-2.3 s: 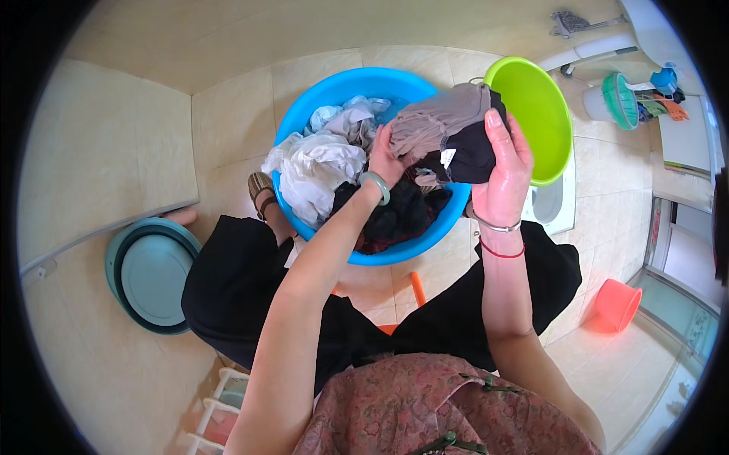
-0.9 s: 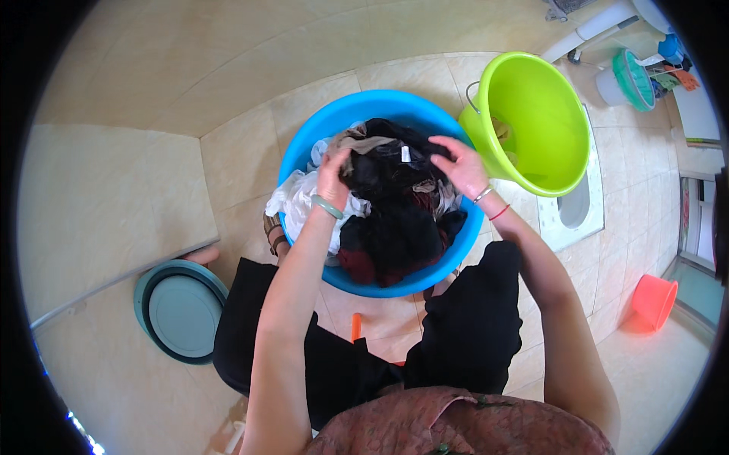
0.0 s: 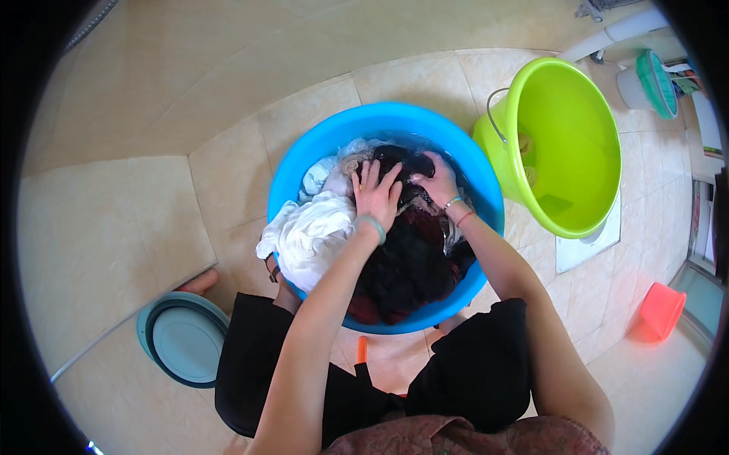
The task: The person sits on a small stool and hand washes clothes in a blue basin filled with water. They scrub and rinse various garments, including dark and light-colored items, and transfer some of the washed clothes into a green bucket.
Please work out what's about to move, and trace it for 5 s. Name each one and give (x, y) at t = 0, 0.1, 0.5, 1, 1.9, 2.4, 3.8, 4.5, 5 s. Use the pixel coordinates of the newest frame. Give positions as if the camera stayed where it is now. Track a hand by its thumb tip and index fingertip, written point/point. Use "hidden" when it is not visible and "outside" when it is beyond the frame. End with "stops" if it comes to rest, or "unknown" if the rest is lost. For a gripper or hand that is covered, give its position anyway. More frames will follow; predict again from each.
bunch of black and beige garments: (399, 168) (388, 177) (388, 211) (382, 198) (382, 201) (384, 200) (380, 200) (382, 173) (389, 187)
left hand: (397, 185)/(398, 164) (383, 191)/(378, 173) (368, 180)/(382, 172) (371, 196)/(383, 215) (370, 205)/(381, 204) (372, 201)/(381, 221) (357, 193)/(368, 195) (394, 205)/(389, 192) (366, 171)/(370, 162)
right hand: (412, 174)/(419, 154) (397, 177)/(404, 154) (351, 289)/(346, 278) (390, 198)/(399, 206) (386, 187)/(395, 194) (396, 185)/(403, 191) (348, 247)/(363, 249) (393, 185)/(404, 156) (377, 220)/(372, 206)

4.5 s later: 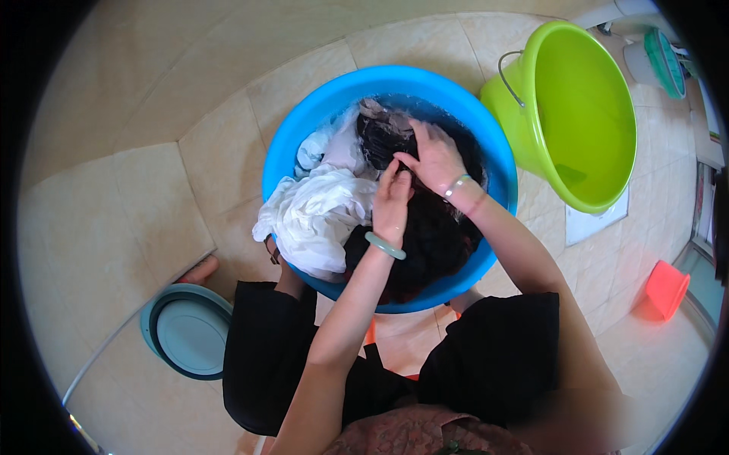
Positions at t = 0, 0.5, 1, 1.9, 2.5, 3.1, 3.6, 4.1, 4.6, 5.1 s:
bunch of black and beige garments: (390, 139) (398, 153) (408, 167) (395, 148) (392, 174) (404, 187) (410, 187) (414, 177) (393, 148) (398, 167)
left hand: (404, 173)/(397, 159) (372, 137)/(376, 127) (365, 167)/(385, 151) (359, 148)/(353, 142) (378, 144)/(382, 126) (384, 157)/(397, 165) (391, 168)/(400, 171) (386, 156)/(399, 158) (374, 136)/(366, 132) (366, 146)/(385, 133)
right hand: (402, 151)/(414, 119) (387, 191)/(381, 176) (358, 189)/(373, 192) (410, 143)/(426, 127) (361, 248)/(359, 234) (402, 148)/(413, 157) (406, 142)/(415, 153) (415, 132)/(421, 143) (408, 142)/(409, 129) (348, 218)/(367, 215)

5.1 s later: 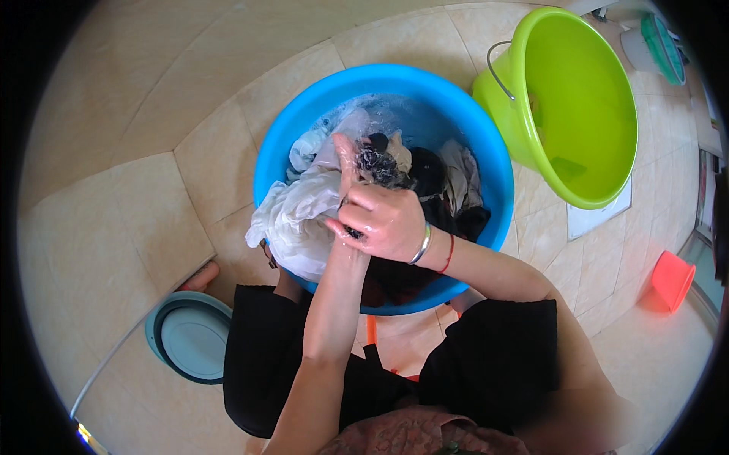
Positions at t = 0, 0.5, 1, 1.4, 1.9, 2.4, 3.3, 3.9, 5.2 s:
bunch of black and beige garments: (385, 168) (404, 163) (387, 179) (401, 181) (385, 207) (383, 211) (432, 203) (426, 229) (402, 180)
left hand: (352, 149)/(371, 134) (371, 167)/(382, 163) (324, 163)/(350, 162) (398, 201)/(407, 186) (379, 270)/(353, 267) (300, 223)/(290, 215) (302, 224)/(287, 194) (380, 235)/(356, 186) (401, 187)/(373, 157)
right hand: (336, 223)/(354, 219) (372, 182)/(386, 186) (432, 166)/(433, 159) (419, 262)/(397, 260) (443, 221)/(442, 194) (468, 225)/(478, 214) (649, 129)/(632, 114) (560, 136)/(517, 124) (432, 166)/(419, 167)

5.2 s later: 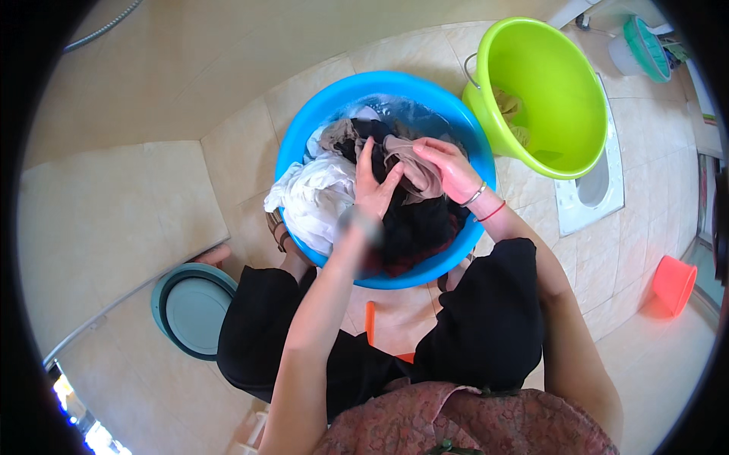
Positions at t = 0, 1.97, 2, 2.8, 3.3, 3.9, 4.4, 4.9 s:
bunch of black and beige garments: (399, 157) (394, 170) (393, 170) (410, 161) (406, 173) (392, 178) (392, 169) (374, 152)
left hand: (398, 163)/(377, 141) (381, 160)/(393, 154) (381, 160)/(393, 155) (364, 165)/(377, 165) (408, 183)/(400, 169) (385, 152)/(384, 154) (391, 170)/(377, 165) (332, 121)/(359, 107)
right hand: (421, 144)/(412, 146) (388, 137)/(396, 150) (387, 139)/(396, 152) (361, 183)/(369, 180) (359, 260)/(369, 248) (413, 153)/(416, 144) (409, 122)/(407, 121) (409, 154)/(411, 138)

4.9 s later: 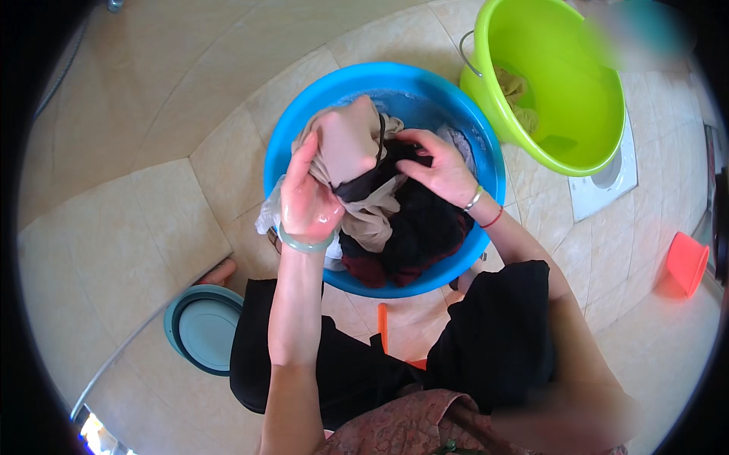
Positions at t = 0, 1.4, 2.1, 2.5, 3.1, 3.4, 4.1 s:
bunch of black and beige garments: (359, 165) (357, 169) (364, 152) (362, 121) (388, 177) (410, 164) (385, 170)
left hand: (303, 140)/(334, 118) (315, 130)/(317, 130) (272, 133)/(279, 123) (264, 149)/(269, 134) (366, 153)/(381, 143) (358, 154)/(372, 158) (352, 157)/(369, 149)
right hand: (401, 160)/(402, 140) (413, 154)/(414, 124) (425, 155)/(438, 102) (402, 134)/(405, 107) (373, 136)/(386, 142) (352, 188)/(368, 190) (392, 131)/(400, 146)

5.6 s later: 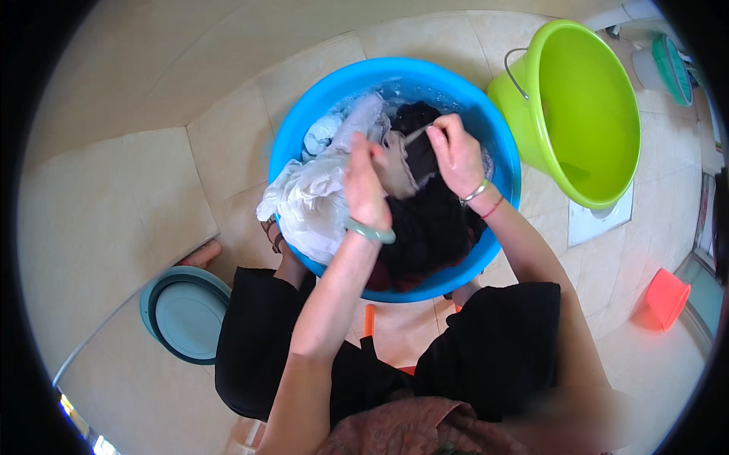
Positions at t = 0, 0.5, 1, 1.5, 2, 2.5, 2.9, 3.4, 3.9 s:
bunch of black and beige garments: (404, 157) (402, 129) (412, 138) (404, 161) (391, 162) (395, 163) (408, 136) (407, 136) (397, 163)
left hand: (358, 137)/(383, 152) (407, 164)/(404, 133) (403, 156)/(402, 143) (370, 112)/(407, 110) (354, 119)/(386, 124) (374, 144)/(382, 139) (371, 137)/(364, 130) (391, 124)/(386, 118) (355, 131)/(385, 120)
right hand: (429, 130)/(436, 127) (413, 165)/(403, 140) (418, 143)/(413, 128) (381, 237)/(359, 219) (355, 218)/(344, 199) (388, 164)/(397, 158) (429, 132)/(432, 108) (408, 137)/(408, 120) (367, 238)/(347, 209)

